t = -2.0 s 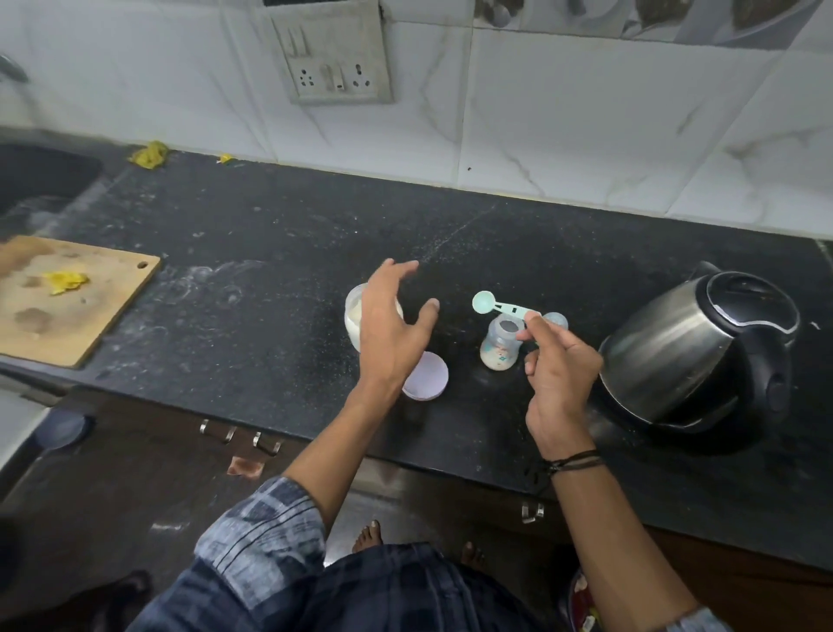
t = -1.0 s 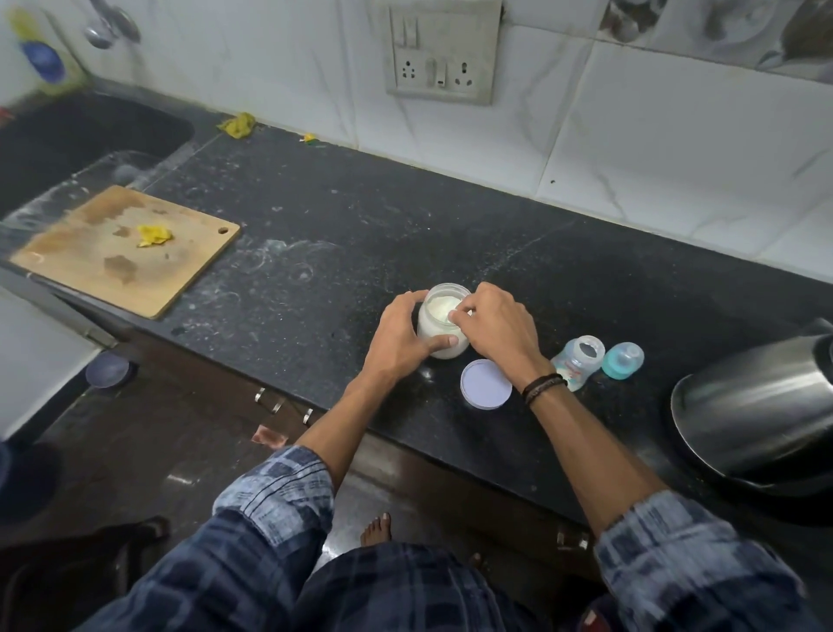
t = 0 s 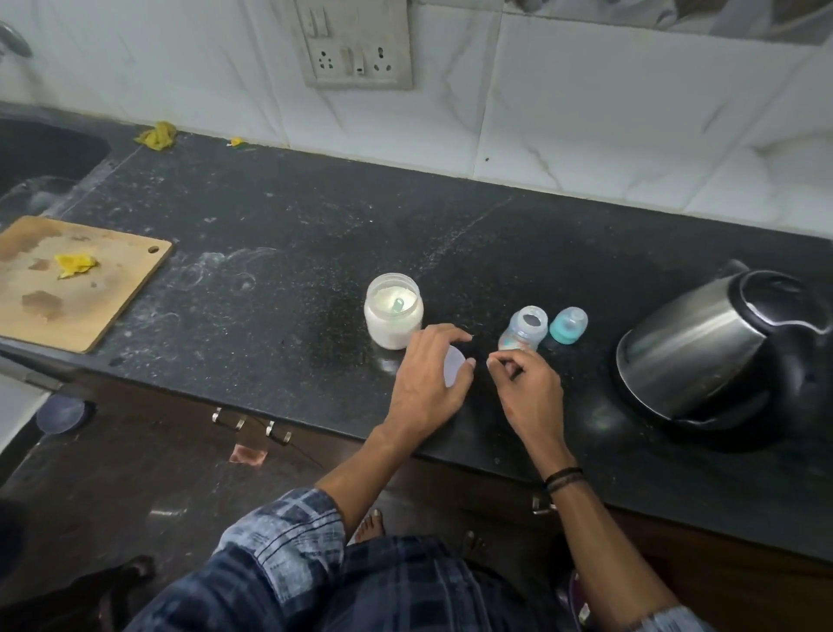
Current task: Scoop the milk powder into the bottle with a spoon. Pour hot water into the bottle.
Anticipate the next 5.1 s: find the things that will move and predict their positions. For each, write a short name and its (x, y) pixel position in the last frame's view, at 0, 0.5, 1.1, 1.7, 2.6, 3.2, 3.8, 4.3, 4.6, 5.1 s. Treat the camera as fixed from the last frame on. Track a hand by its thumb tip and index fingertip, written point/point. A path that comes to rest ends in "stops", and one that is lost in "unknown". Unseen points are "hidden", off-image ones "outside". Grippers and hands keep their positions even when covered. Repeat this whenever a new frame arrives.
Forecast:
clear baby bottle: (523, 331) (527, 332) (535, 333) (581, 337) (540, 335) (534, 342) (531, 347) stops
steel electric kettle: (716, 349) (716, 349) (716, 349) (704, 345) (687, 359) (663, 367) (668, 354) stops
left hand: (470, 360)/(463, 338) (537, 353)/(508, 307) (544, 346)/(521, 310) (590, 355)/(572, 309) (551, 350)/(529, 310) (543, 359)/(530, 318) (546, 366)/(522, 326) stops
right hand: (493, 364)/(490, 363) (608, 370)/(608, 364) (747, 386)/(779, 377) (753, 373)/(776, 388) (798, 350)/(802, 371) (746, 334)/(735, 324) (721, 309)/(713, 303) (711, 297)/(704, 298) (703, 296)/(705, 300) (703, 298)/(704, 304)

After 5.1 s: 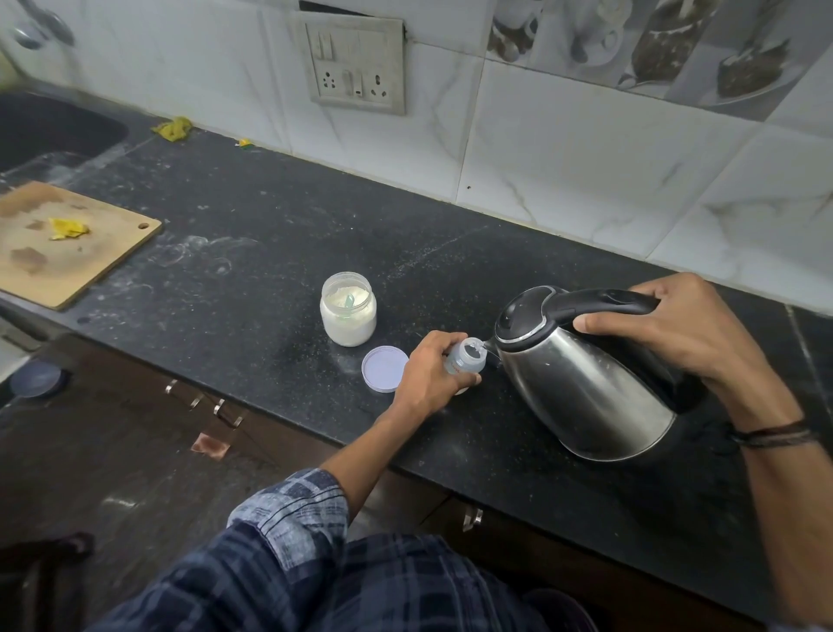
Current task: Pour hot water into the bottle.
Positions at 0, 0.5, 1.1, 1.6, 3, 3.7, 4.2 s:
steel electric kettle: (586, 374) (588, 377) (589, 377) (592, 372) (598, 366) stops
right hand: (583, 312)/(601, 324) (581, 317)/(609, 331) (583, 315)/(602, 323) (584, 311)/(608, 320) (590, 301)/(609, 305) (592, 300)/(609, 303) (596, 299)/(619, 306)

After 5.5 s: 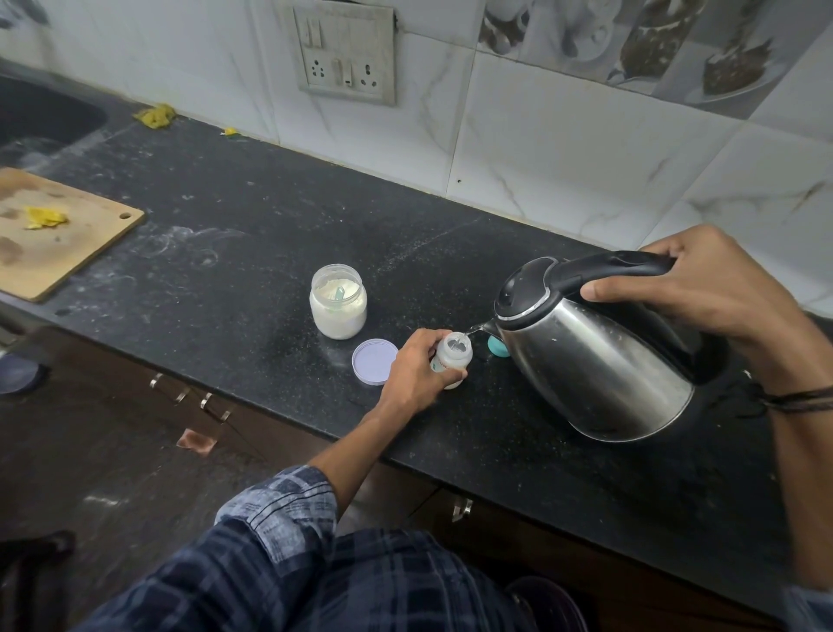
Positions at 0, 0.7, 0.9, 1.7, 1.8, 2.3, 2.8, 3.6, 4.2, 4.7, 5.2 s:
steel electric kettle: (595, 349) (597, 349) (596, 348) (594, 348) (594, 348) (580, 356) (559, 366) (605, 364) (629, 372) (635, 381) (639, 387)
right hand: (591, 274)/(603, 283) (588, 275)/(602, 280) (589, 274)/(603, 279) (583, 272)/(600, 279) (590, 269)/(598, 276) (570, 294)/(596, 300) (565, 308)/(590, 326) (657, 331)/(663, 375) (669, 376)/(666, 422) (668, 390)/(667, 411) (688, 420)/(695, 440)

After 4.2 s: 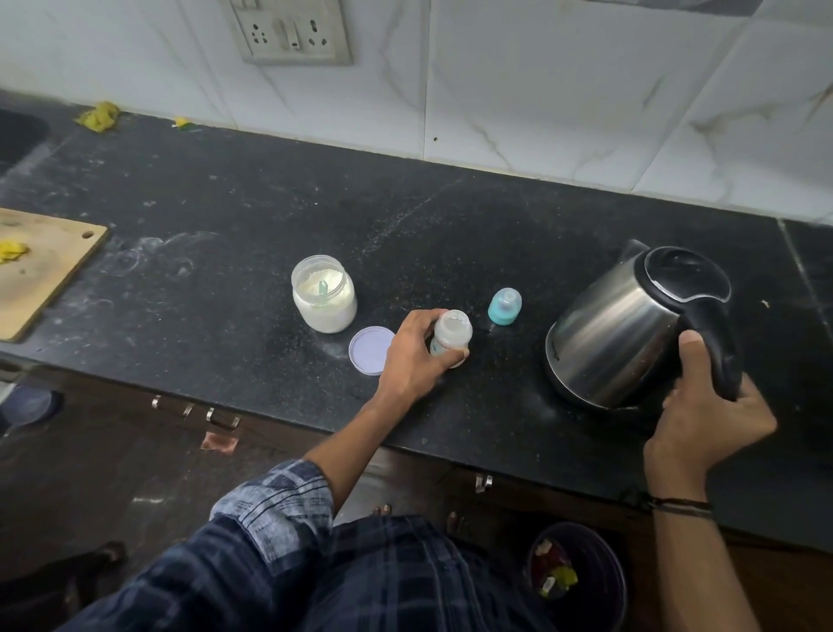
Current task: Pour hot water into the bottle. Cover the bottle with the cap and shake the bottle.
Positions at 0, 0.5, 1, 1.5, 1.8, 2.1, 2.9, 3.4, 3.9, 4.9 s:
teal bottle cap with clear cover: (504, 306) (504, 306) (504, 306) (504, 306) (502, 307) (501, 308) (458, 317) stops
steel electric kettle: (640, 330) (649, 339) (653, 344) stops
right hand: (686, 331)/(686, 380) (686, 347)/(686, 371) (710, 377)/(719, 395) (522, 351)/(534, 331) (489, 325)/(502, 285) (503, 316)/(499, 291) (455, 334)/(448, 292) (433, 332)/(459, 296) (444, 332)/(454, 290) (446, 316)/(458, 275)

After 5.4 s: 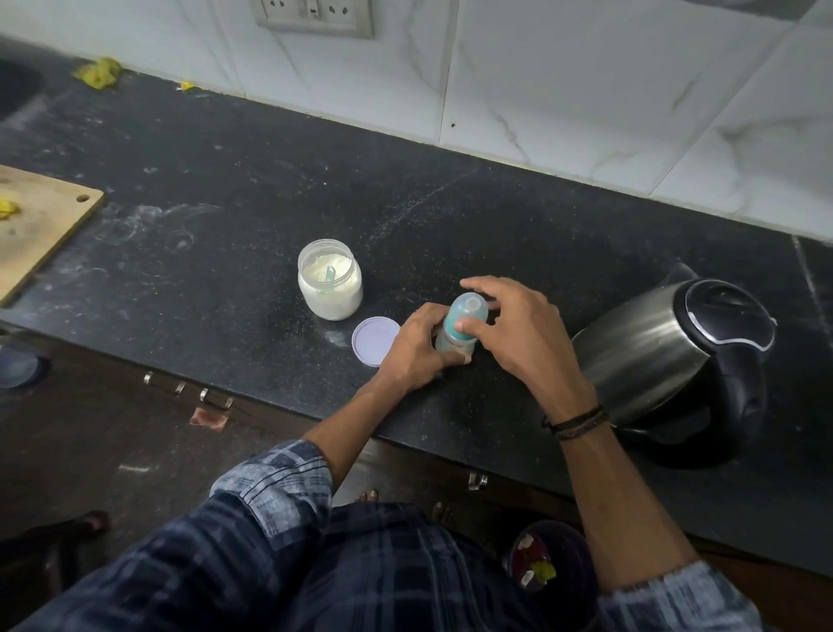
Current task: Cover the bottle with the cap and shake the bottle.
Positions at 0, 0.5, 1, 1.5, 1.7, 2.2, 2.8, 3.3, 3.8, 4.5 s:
clear baby bottle: (454, 343) (454, 343) (453, 344) (451, 344) (450, 343) (450, 344) (450, 345) (449, 345) (455, 340) (543, 253)
teal bottle cap with clear cover: (466, 315) (467, 315) (466, 314) (465, 315) (466, 315) (466, 316) (465, 316) (465, 314) (469, 307) (622, 238)
left hand: (468, 357)/(459, 318) (469, 357)/(459, 317) (468, 356)/(457, 318) (467, 356)/(456, 319) (468, 355)/(458, 318) (466, 353)/(457, 319) (465, 351)/(455, 317) (461, 346)/(454, 319) (418, 358)/(417, 326) (426, 358)/(417, 342)
right hand: (460, 321)/(467, 278) (458, 319)/(471, 287) (444, 327)/(478, 290) (443, 339)/(474, 277) (452, 336)/(470, 289) (447, 340)/(472, 296) (452, 344)/(471, 293) (445, 338)/(474, 293) (444, 340)/(474, 278) (556, 239)/(621, 222)

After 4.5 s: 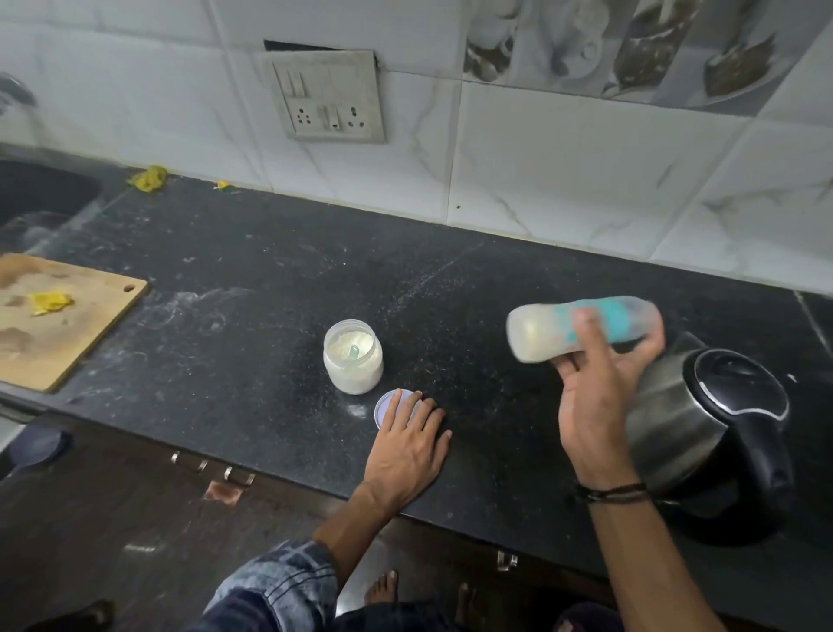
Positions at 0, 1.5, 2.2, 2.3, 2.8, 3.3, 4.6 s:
clear baby bottle: (553, 331) (552, 334) (538, 347) (530, 345) (492, 404) (500, 386) (541, 351)
teal bottle cap with clear cover: (625, 318) (628, 311) (604, 317) (595, 316) (502, 374) (531, 355) (604, 307)
right hand: (564, 320)/(622, 300) (559, 321)/(637, 291) (551, 327)/(621, 294) (546, 328)/(615, 295) (476, 402)/(514, 342) (486, 390)/(555, 324) (552, 324)/(622, 287)

